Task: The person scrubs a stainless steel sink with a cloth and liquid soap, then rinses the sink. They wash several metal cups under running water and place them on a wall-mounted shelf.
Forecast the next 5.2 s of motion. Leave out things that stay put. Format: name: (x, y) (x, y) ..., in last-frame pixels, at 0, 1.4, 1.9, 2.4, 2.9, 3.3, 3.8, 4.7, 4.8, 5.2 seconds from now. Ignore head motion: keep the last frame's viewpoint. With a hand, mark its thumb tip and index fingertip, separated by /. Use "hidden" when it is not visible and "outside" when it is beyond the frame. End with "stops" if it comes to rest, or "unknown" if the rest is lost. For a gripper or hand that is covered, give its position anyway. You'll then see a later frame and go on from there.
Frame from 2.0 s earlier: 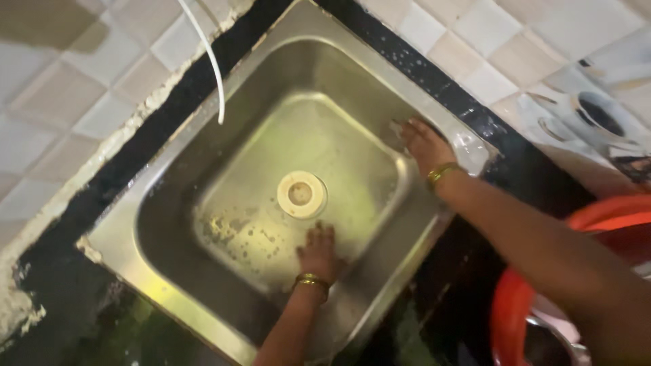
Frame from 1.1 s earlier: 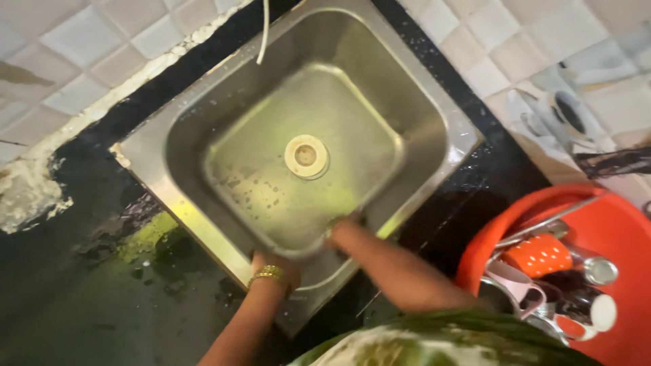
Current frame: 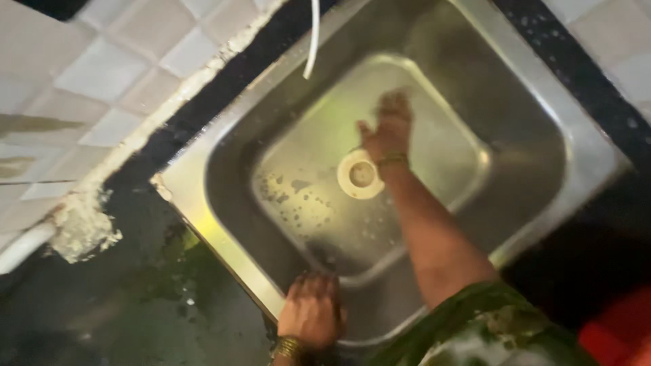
small grey scrubbing cloth: hidden (358, 310) (369, 303) (399, 286) (432, 325) (432, 325) (432, 325) hidden hidden hidden
steel cup with handle: hidden outside outside outside outside outside outside (352, 164) (357, 142) (381, 70)
left hand: (343, 308)/(333, 273) (284, 303)/(282, 267) (264, 321)/(262, 285) (303, 329)/(299, 294) (383, 318)/(396, 287) (399, 320)/(412, 291) (399, 341)/(407, 299) (359, 161)/(334, 148) (365, 144)/(339, 134) (389, 90)/(367, 79)
right hand: (356, 125)/(383, 97) (346, 362)/(341, 316) (349, 348)/(351, 303) (396, 302)/(396, 280) outside outside outside outside outside outside

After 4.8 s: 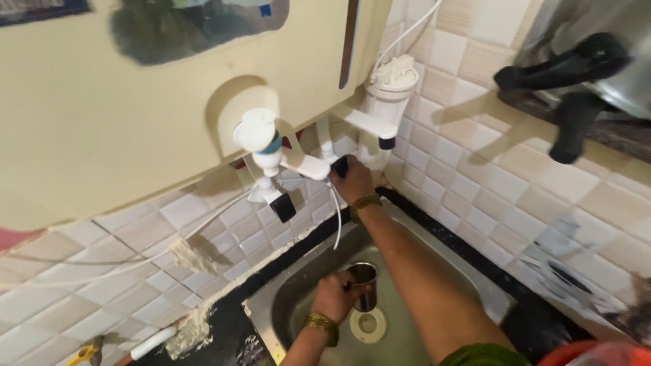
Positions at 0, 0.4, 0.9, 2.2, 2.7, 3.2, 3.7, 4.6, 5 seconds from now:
small grey scrubbing cloth: hidden hidden hidden (362, 234) hidden hidden hidden (300, 235) (349, 294)
steel cup with handle: (362, 285) (372, 254) (385, 243) hidden hidden (385, 233) (387, 237) stops
left hand: (367, 289)/(353, 286) (378, 265)/(367, 260) (381, 251)/(380, 245) (382, 244)/(377, 235) (379, 255)/(373, 251) (378, 250)/(375, 243) (381, 246)/(380, 242) (382, 252)/(383, 247) (388, 257)/(381, 248)
right hand: (332, 166)/(345, 159) (354, 185)/(350, 191) (406, 254)/(400, 221) (367, 242)/(366, 226) (326, 169)/(340, 161) (339, 172)/(348, 159) (354, 155)/(346, 166) (305, 236)/(308, 232) (430, 351)/(428, 347)

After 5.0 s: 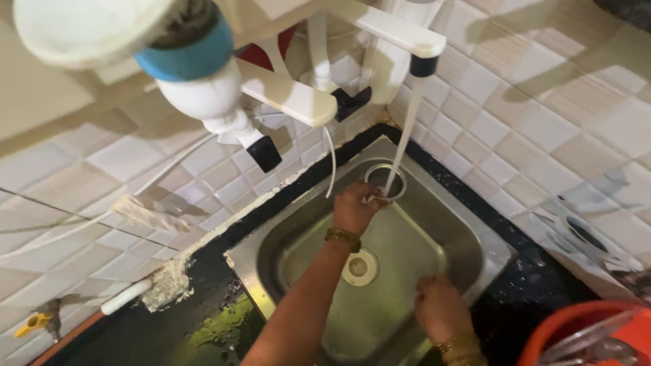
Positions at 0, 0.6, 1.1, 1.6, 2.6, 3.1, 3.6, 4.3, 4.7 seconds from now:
small grey scrubbing cloth: (351, 258) (437, 358) stops
steel cup with handle: (384, 184) (378, 187) (368, 133) (434, 118) (398, 105) (397, 113) (300, 103) (409, 111) (414, 104)
left hand: (385, 203)/(378, 193) (381, 203)/(371, 192) (360, 114)/(351, 107) (381, 94)/(393, 81) (349, 85)/(365, 87) (306, 154)/(312, 156) (289, 145)/(285, 135) (324, 283)/(317, 261) (321, 337)/(308, 311)
right hand: (421, 296)/(419, 291) (406, 258)/(400, 247) (356, 88)/(340, 71) (432, 142)/(447, 72) (394, 132)/(419, 86) (380, 144)/(404, 101) (298, 140)/(294, 98) (381, 141)/(403, 105) (386, 136)/(408, 104)

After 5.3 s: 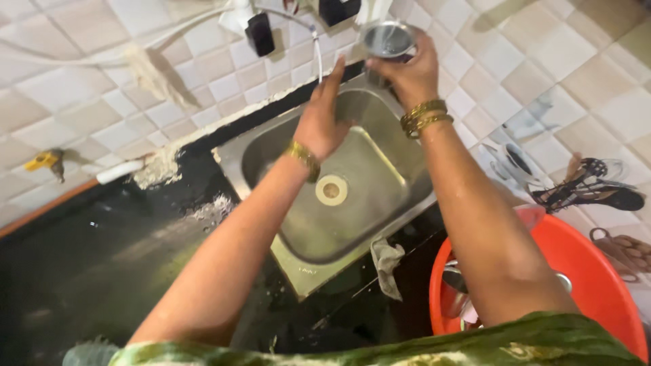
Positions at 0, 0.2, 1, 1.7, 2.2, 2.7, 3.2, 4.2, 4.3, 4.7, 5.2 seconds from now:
small grey scrubbing cloth: (387, 264) (387, 264) (370, 208) (341, 130) (341, 132) (346, 147) (365, 132) (315, 168) (325, 200) (209, 191) (88, 65)
steel cup with handle: (387, 48) (384, 54) (331, 150) (307, 199) (313, 195) (342, 157) stops
left hand: (351, 123)/(336, 61) (373, 89)/(378, 46) (328, 161)/(330, 157) (306, 210)/(308, 206) (313, 206)/(313, 196) (337, 180)/(333, 162) (257, 244)/(262, 229) (160, 314)/(163, 298) (170, 305)/(171, 288) (178, 193)/(168, 173) (97, 72)/(72, 46)
right hand: (365, 62)/(396, 24) (367, 78)/(397, 37) (368, 214)/(368, 202) (343, 125)/(342, 125) (341, 136)/(342, 128) (349, 138)/(348, 137) (363, 128)/(361, 128) (324, 169)/(315, 146) (324, 193)/(328, 190) (231, 177)/(231, 162) (104, 15)/(118, 7)

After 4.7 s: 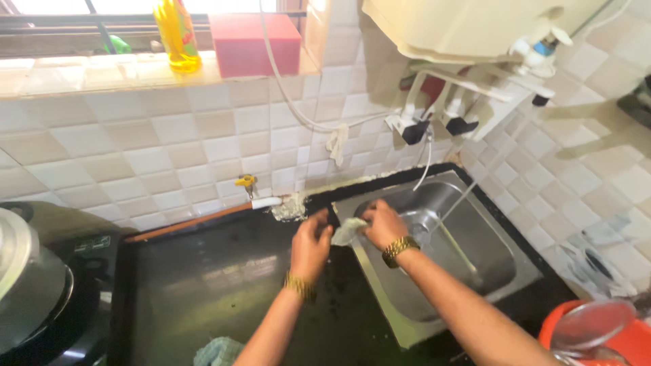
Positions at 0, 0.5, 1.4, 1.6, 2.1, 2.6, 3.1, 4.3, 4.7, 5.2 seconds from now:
small grey scrubbing cloth: (349, 232) (323, 131) (320, 158) stops
steel cup with handle: (420, 234) (420, 234) (420, 234) (420, 234) (420, 234) (414, 241) (482, 177) (459, 186) (468, 187) (475, 173)
left hand: (331, 227)/(325, 211) (311, 135)/(301, 118) (313, 182)/(309, 173) (339, 221)/(338, 213) (377, 259)/(376, 251) (398, 253)/(399, 231) (482, 182)/(485, 173) (454, 202)/(446, 192) (463, 199)/(454, 192) (470, 188)/(465, 180)
right hand: (361, 225)/(363, 214) (335, 106)/(342, 104) (395, 187)/(390, 187) (431, 260)/(430, 261) (420, 266)/(428, 249) (413, 252)/(409, 248) (477, 184)/(479, 188) (563, 305)/(588, 331) (468, 261)/(481, 259) (453, 259)/(458, 257)

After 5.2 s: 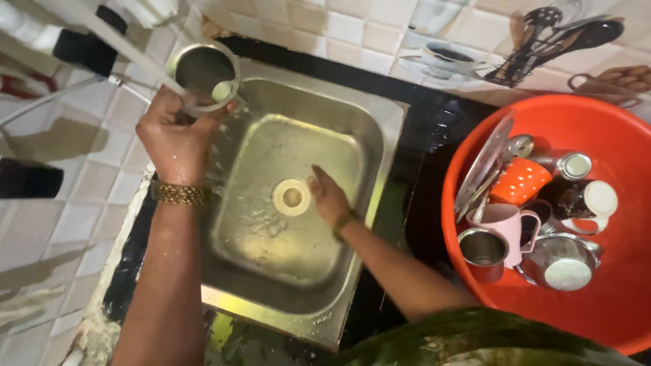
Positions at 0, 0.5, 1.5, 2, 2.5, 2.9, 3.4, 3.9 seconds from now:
steel cup with handle: (204, 79) (182, 90) (302, 254) (242, 136) (239, 115) (237, 115) (242, 106) (337, 246)
left hand: (226, 105)/(206, 102) (207, 111)/(181, 116) (281, 234)/(290, 242) (241, 134)/(232, 130) (241, 126)/(232, 121) (247, 133)/(235, 129) (254, 122)/(240, 119) (344, 221)/(335, 226)
right hand: (307, 174)/(312, 157) (373, 230)/(403, 206) (298, 279)/(291, 283) (313, 289)/(290, 268) (338, 267)/(332, 251) (376, 251)/(411, 222) (316, 232)/(320, 215) (325, 211)/(324, 220)

